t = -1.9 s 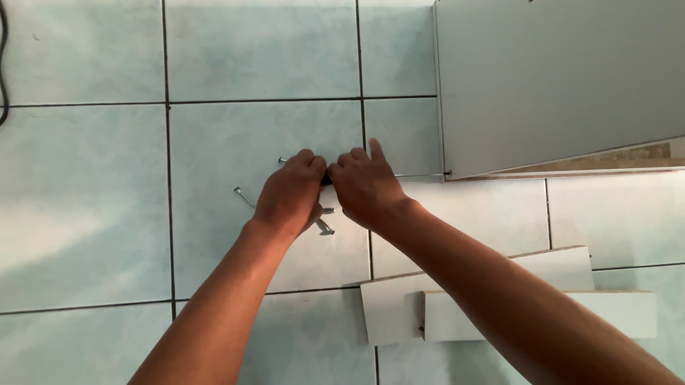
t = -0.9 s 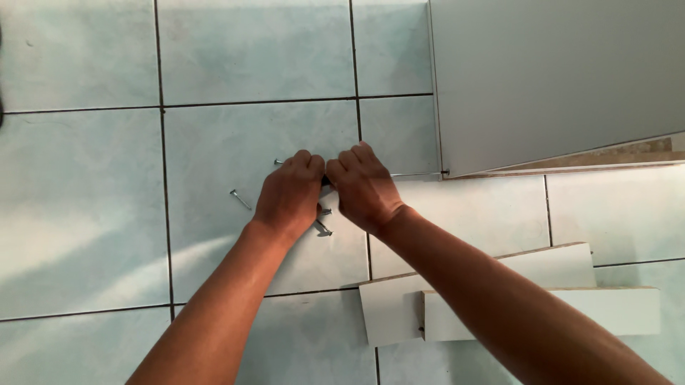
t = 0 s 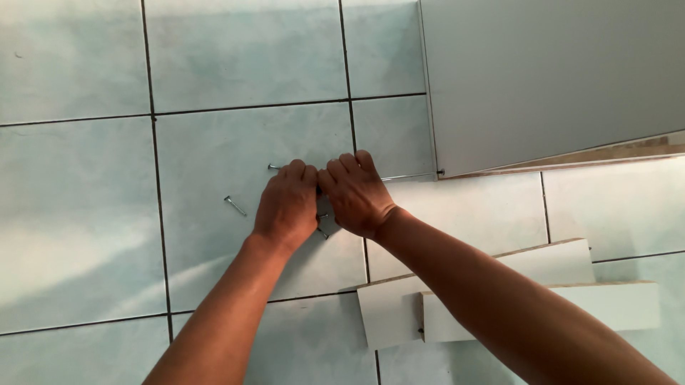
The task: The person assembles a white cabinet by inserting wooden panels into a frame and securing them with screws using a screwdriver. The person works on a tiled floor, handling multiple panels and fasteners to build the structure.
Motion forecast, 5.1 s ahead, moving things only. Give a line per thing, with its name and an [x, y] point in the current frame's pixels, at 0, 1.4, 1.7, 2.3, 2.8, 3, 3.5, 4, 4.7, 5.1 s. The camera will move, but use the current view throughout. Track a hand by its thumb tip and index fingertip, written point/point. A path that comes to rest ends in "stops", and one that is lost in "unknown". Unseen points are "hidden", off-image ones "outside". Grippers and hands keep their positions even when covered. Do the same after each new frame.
black and red screwdriver: [377, 180] [432, 201] stops
narrow white panel: [542, 311] [542, 311] [542, 311] [529, 356] [615, 340] [589, 299] [620, 294] [655, 297] outside outside
left hand: [309, 196]/[312, 188] [398, 362]/[389, 287] [385, 343]/[390, 273] [375, 320]/[372, 248] [423, 309]/[417, 257] [442, 314]/[438, 266] [447, 304]/[438, 262] [437, 308]/[442, 266] [485, 287]/[462, 243] [656, 340]/[641, 288]
right hand: [338, 190]/[328, 183] [435, 238]/[428, 213] [552, 337]/[550, 271] [560, 372]/[548, 315] [611, 382]/[589, 310] outside/[635, 333] outside outside outside [668, 280]/outside

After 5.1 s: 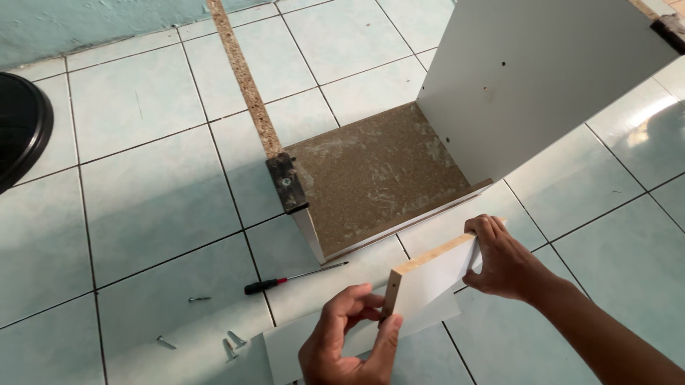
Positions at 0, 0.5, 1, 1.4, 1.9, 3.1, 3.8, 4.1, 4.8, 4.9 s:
narrow white panel: [437, 276] [433, 275] [420, 260] [394, 285] [396, 300] [512, 259] [572, 270] stops
wide white panel: [359, 334] [359, 334] [359, 334] [359, 334] [359, 334] [408, 296] [633, 247] [565, 256] [448, 252] [445, 254]
left hand: [392, 316]/[366, 288] [398, 317]/[376, 279] [338, 307]/[327, 288] [285, 314]/[285, 307] [287, 306]/[312, 304] [359, 363]/[345, 299] [398, 333]/[394, 301] [400, 334]/[393, 301] [362, 323]/[294, 294] [374, 318]/[324, 287]
right hand: [467, 277]/[465, 230] [464, 280]/[459, 232] [455, 258]/[449, 218] [377, 292]/[355, 253] [358, 305]/[360, 274] [514, 293]/[528, 254] [481, 342]/[466, 302] [479, 346]/[468, 303] [521, 236]/[504, 237] [521, 240]/[504, 239]

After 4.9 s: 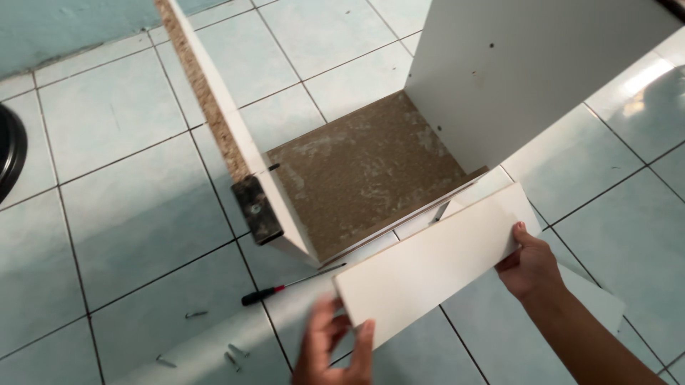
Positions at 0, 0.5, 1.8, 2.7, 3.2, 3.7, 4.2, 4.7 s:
wide white panel: [433, 261] [456, 266] [431, 258] [452, 228] [470, 266] [460, 128] [412, 147] [422, 150]
white cabinet frame: [369, 163] [369, 163] [369, 163] [369, 163] [369, 163] [369, 163] [375, 142] [386, 155]
left hand: [371, 320]/[317, 291] [460, 317]/[377, 269] [369, 317]/[344, 278] [349, 331]/[340, 308] [355, 321]/[351, 297] [387, 300]/[363, 253] [336, 241]/[273, 198] [339, 290]/[322, 272]
right hand: [520, 224]/[502, 223] [502, 235]/[479, 229] [500, 223]/[476, 212] [519, 194]/[496, 182] [520, 245]/[493, 232] [516, 122]/[483, 108] [474, 142]/[447, 133] [479, 153]/[449, 126]

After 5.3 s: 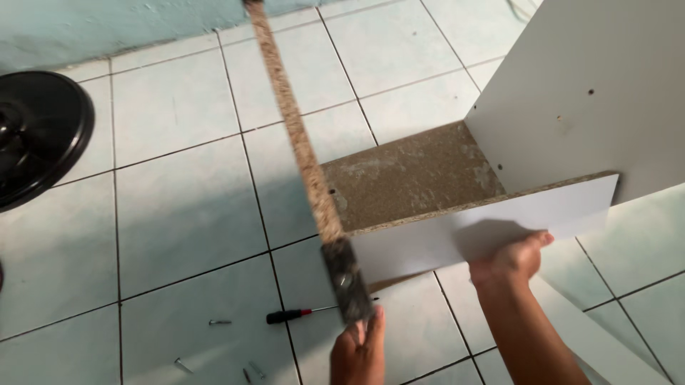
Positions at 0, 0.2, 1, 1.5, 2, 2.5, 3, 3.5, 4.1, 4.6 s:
wide white panel: [482, 228] [486, 230] [480, 231] [474, 210] [455, 237] [463, 238] [445, 214] [442, 202] [482, 166] [471, 163]
white cabinet frame: [430, 187] [413, 187] stops
left hand: [381, 304]/[373, 305] [382, 306]/[380, 300] [363, 326]/[350, 305] [362, 315]/[349, 301] [348, 317]/[358, 316] [355, 327]/[373, 326] [359, 321]/[342, 319] [397, 320]/[323, 297] [455, 295]/[353, 222] [407, 313]/[382, 320]
right hand: [549, 233]/[520, 213] [549, 239]/[528, 227] [534, 211]/[534, 209] [599, 149]/[532, 132] [556, 189]/[560, 172] [574, 193]/[573, 176] [545, 135]/[512, 124] [548, 133]/[513, 120] [527, 162]/[471, 144] [520, 155]/[483, 134]

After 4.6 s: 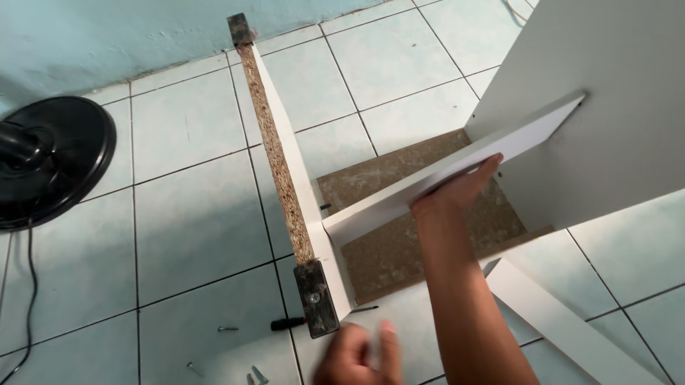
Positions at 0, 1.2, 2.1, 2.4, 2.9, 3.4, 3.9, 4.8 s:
wide white panel: [458, 169] [453, 164] [459, 148] [465, 147] [484, 153] [470, 143] [475, 156] [460, 170]
white cabinet frame: [423, 201] [417, 202] [434, 201] [432, 205] [437, 207] [439, 198] [438, 204] [424, 200]
left hand: [395, 318]/[373, 325] [347, 273]/[348, 292] [357, 273]/[337, 240] [364, 276]/[334, 240] [369, 281]/[330, 243] [364, 284]/[330, 241] [366, 286]/[329, 244] [366, 304]/[320, 255]
right hand: [502, 160]/[469, 140] [450, 184]/[430, 164] [459, 163]/[433, 138] [461, 157]/[432, 132] [468, 169]/[438, 144] [458, 164]/[426, 142] [464, 170]/[441, 155] [464, 182]/[431, 165]

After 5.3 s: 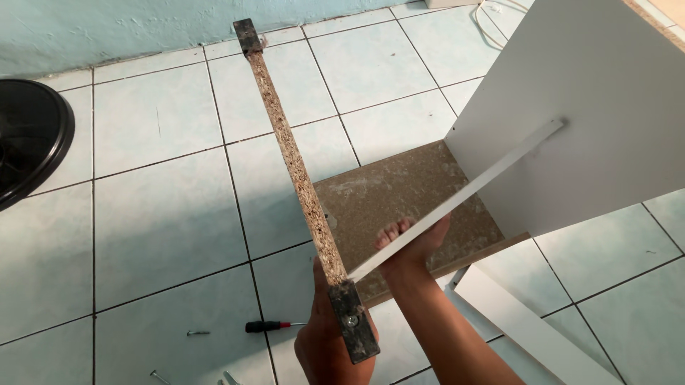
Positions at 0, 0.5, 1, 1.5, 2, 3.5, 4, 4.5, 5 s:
wide white panel: [455, 201] [452, 201] [451, 186] [450, 183] [445, 186] [428, 177] [432, 207] [418, 210] [409, 202]
white cabinet frame: [412, 203] [404, 202] [412, 204] [404, 211] [397, 217] [398, 215] [390, 202] stops
left hand: [356, 308]/[312, 254] [347, 294]/[322, 269] [335, 282]/[326, 278] [320, 264]/[316, 268] [316, 264]/[321, 271] [309, 275]/[305, 275] [322, 301]/[306, 280] [398, 262]/[397, 269] [397, 195]/[397, 201]
right hand: [452, 217]/[409, 234] [450, 215]/[408, 232] [448, 191]/[405, 199] [401, 240]/[392, 230] [355, 217]/[340, 200] [465, 189]/[463, 179] [459, 202]/[456, 199] [446, 205]/[447, 203] [554, 172]/[561, 147]

